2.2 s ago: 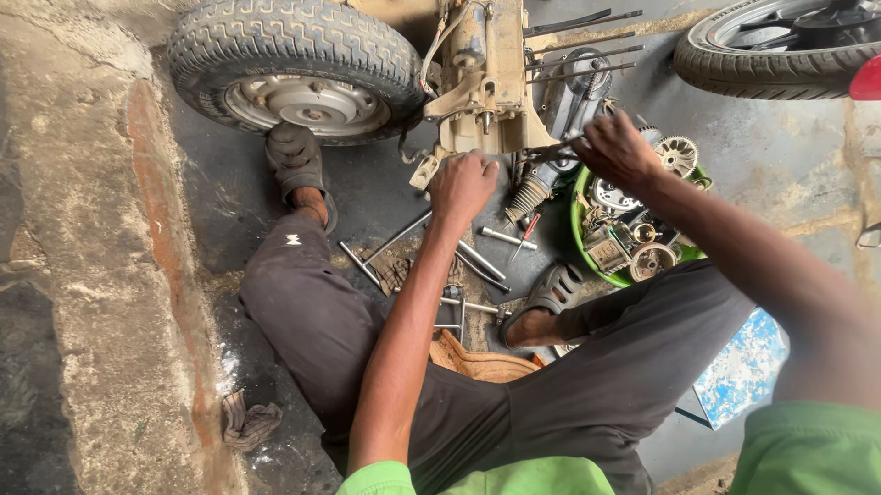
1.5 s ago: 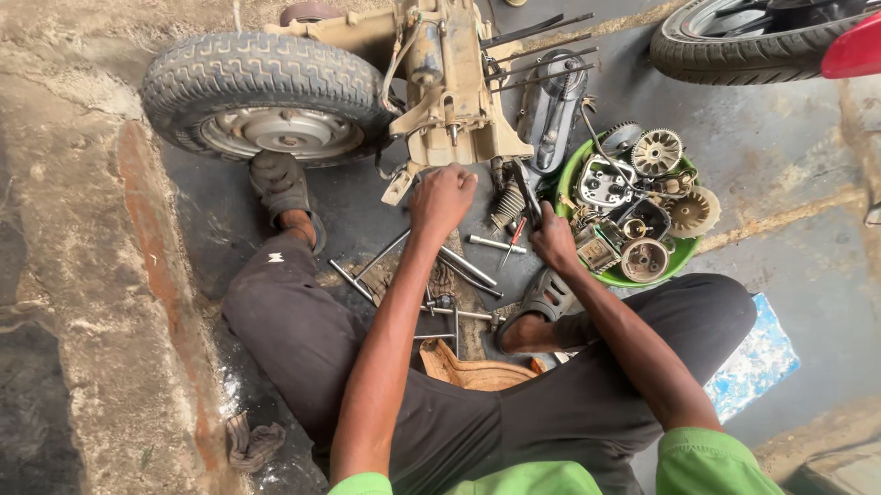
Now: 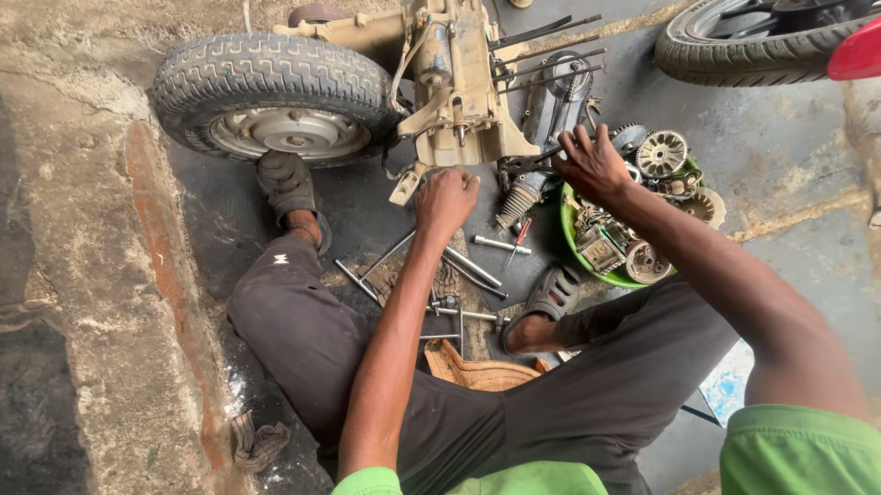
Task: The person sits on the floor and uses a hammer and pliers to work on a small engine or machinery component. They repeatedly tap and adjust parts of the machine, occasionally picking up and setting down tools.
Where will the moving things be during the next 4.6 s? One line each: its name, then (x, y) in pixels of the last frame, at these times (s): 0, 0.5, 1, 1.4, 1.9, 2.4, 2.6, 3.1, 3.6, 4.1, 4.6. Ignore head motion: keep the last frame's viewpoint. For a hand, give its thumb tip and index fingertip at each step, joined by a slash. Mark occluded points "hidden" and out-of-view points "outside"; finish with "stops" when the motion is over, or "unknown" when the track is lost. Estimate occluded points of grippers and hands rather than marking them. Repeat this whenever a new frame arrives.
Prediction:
metal pliers with red handle: (537, 162) (529, 160) (542, 182) (526, 191) (523, 193) (534, 194) (529, 197) (544, 188) (538, 182) (540, 189) (537, 174)
right hand: (573, 172)/(564, 156) (564, 144)/(574, 134) (559, 223)/(556, 197) (519, 230)/(531, 219) (524, 238)/(532, 224) (523, 232)/(533, 220) (524, 235)/(533, 225) (557, 221)/(567, 203) (541, 221)/(550, 210) (556, 225)/(561, 197) (561, 194)/(564, 164)

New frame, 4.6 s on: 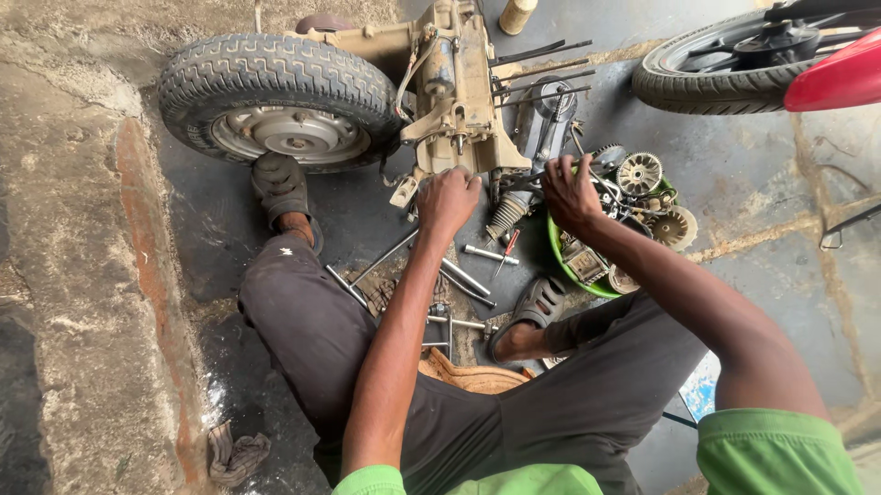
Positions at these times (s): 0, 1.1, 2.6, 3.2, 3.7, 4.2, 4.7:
metal pliers with red handle: (529, 180) (516, 180) (515, 198) (515, 200) (530, 166) (521, 162) (519, 163)
left hand: (477, 178)/(468, 180) (476, 174)/(467, 177) (474, 175)/(465, 176) (476, 173)/(469, 177) (476, 171)/(468, 177) (463, 164)/(457, 166) (465, 166)/(458, 169)
right hand: (552, 199)/(554, 171) (544, 197)/(550, 182) (514, 226)/(530, 205) (519, 225)/(527, 217) (565, 183)/(539, 158) (569, 152)/(538, 145) (571, 154)/(531, 154)

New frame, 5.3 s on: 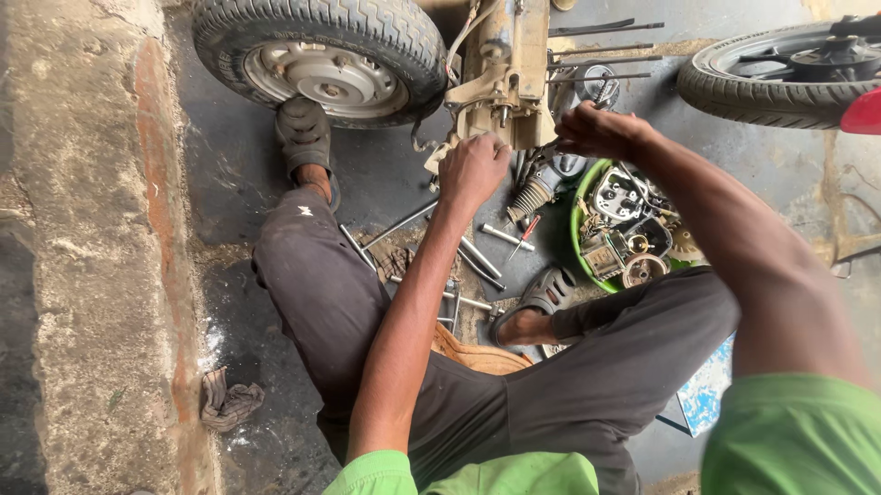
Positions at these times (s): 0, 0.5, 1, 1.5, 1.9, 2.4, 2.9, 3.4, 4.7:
metal pliers with red handle: (553, 146) (566, 177) (566, 173) (562, 171) (557, 154) (540, 194) (529, 205) (529, 204) (630, 87)
left hand: (505, 150)/(498, 151) (504, 155)/(493, 158) (499, 161)/(490, 164) (500, 162)/(490, 165) (502, 161)/(494, 166) (487, 171)/(483, 174) (503, 200)/(511, 178) (506, 196)/(511, 177) (524, 162)/(529, 158)
right hand: (585, 127)/(571, 126) (598, 194)/(577, 199) (589, 179)/(573, 188) (584, 182)/(576, 189) (593, 168)/(599, 146) (534, 225)/(550, 225) (520, 238)/(531, 229) (523, 240)/(536, 231) (664, 106)/(663, 92)

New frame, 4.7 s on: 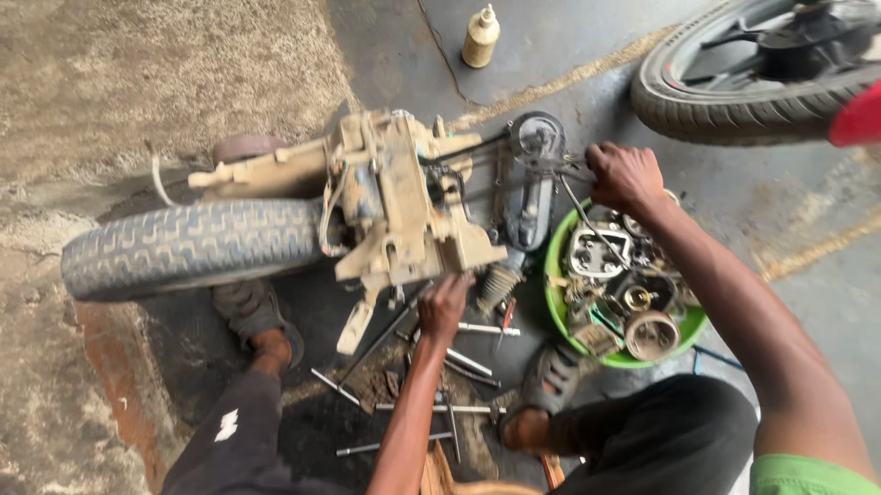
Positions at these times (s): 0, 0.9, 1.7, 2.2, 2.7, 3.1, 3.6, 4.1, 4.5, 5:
metal pliers with red handle: (562, 166) (497, 122) (431, 84) (428, 130) (422, 100) (425, 105) (415, 138) (463, 97) outside (417, 96)
beige scooter engine with attached wheel: (381, 213) (381, 213) (388, 250) (389, 273) (394, 280) (399, 282) (406, 289) (385, 166) (385, 166) (388, 206)
left hand: (465, 283)/(470, 278) (479, 300)/(475, 307) (485, 324)/(476, 314) (490, 335)/(482, 320) (490, 343)/(481, 327) (492, 342)/(484, 326) (495, 345)/(477, 324) (477, 231)/(439, 188) (406, 45)/(397, 54) (405, 137)/(381, 153)
right hand: (607, 179)/(600, 164) (524, 108)/(516, 105) (438, 67)/(444, 59) (419, 102)/(431, 94) (414, 111)/(422, 102) (403, 96)/(414, 90) (410, 81)/(412, 79) (485, 71)/(483, 75) outside (393, 25)/(396, 47)

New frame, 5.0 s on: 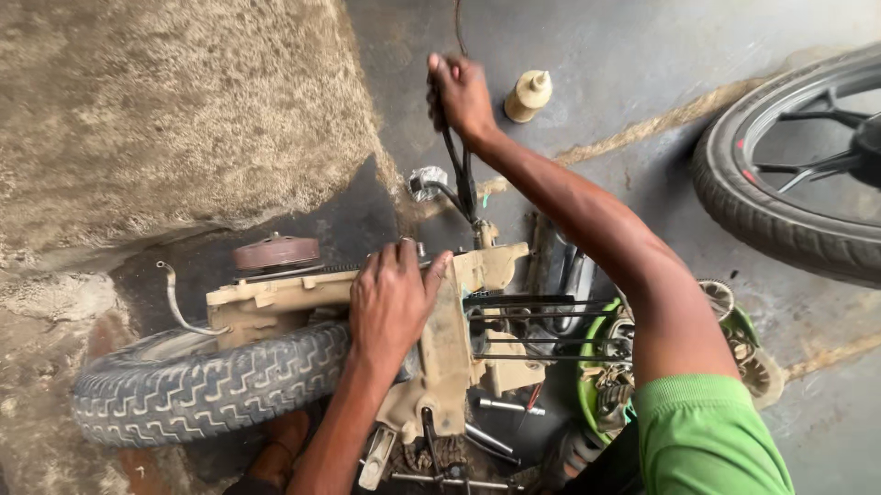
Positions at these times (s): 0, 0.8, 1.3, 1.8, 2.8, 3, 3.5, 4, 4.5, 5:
metal pliers with red handle: (458, 162) (447, 186) (457, 181) (476, 270) (521, 478) (505, 446) (527, 368) (529, 363) (526, 370) (545, 375)
beige scooter engine with attached wheel: (417, 344) (421, 348) (422, 349) (426, 310) (422, 342) stops
left hand: (443, 260)/(411, 263) (453, 263)/(416, 250) (456, 262)/(417, 248) (461, 226)/(423, 209) (501, 460)/(493, 452) (485, 441)/(476, 432) (464, 413)/(458, 381) (462, 409)/(452, 383) (462, 398)/(454, 377) (462, 401)/(455, 381)
right hand: (434, 71)/(437, 96) (403, 82)/(408, 105) (406, 93)/(404, 95) unknown

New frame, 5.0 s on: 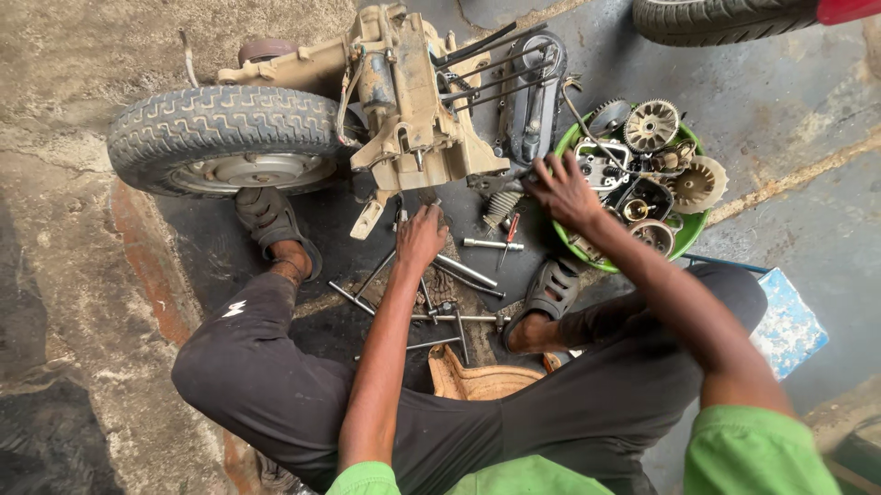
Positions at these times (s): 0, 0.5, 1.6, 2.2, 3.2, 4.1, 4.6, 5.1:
metal pliers with red handle: (507, 176) (504, 174) (522, 213) (491, 213) (496, 175) (500, 182) (529, 173) (518, 209)
beige scooter engine with attached wheel: (395, 103) (395, 103) (395, 103) (395, 103) (404, 107) (418, 102) (423, 102) (407, 105)
right hand: (547, 193)/(523, 176) (555, 180)/(534, 164) (535, 248)/(533, 237) (520, 246)/(518, 230) (528, 182)/(510, 150) (536, 165)/(526, 157) (566, 182)/(550, 170) (542, 220)/(522, 223)

